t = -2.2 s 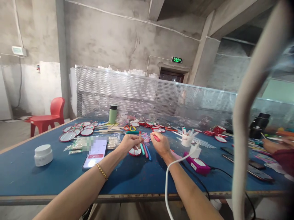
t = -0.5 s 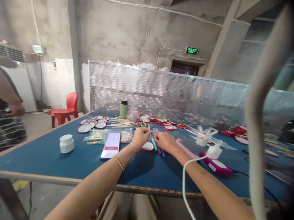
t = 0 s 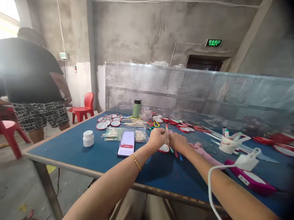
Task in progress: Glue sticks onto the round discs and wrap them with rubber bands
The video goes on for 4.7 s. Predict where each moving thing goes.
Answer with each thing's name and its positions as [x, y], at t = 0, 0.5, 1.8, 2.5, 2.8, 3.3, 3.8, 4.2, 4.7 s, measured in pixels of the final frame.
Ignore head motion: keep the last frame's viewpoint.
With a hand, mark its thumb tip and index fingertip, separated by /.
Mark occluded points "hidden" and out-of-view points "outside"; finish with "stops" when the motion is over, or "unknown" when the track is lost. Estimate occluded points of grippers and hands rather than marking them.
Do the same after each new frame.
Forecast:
teal marker pen: [171, 149] [174, 142] [197, 139] [193, 140] [196, 143] [196, 145] stops
small wooden stick: [167, 130] [170, 128] [169, 134] [170, 134] [171, 135] [174, 136] stops
left hand: [167, 135]/[165, 140] [170, 132]/[171, 138] [172, 138]/[173, 143] [176, 138]/[175, 142] [178, 139]/[175, 145] [182, 140]/[178, 146] [182, 140]/[179, 148] stops
right hand: [167, 140]/[168, 140] [169, 126]/[170, 127] [187, 130]/[184, 133] [182, 134]/[181, 131] [183, 135]/[181, 137] [185, 138]/[182, 139] [182, 138]/[179, 140] stops

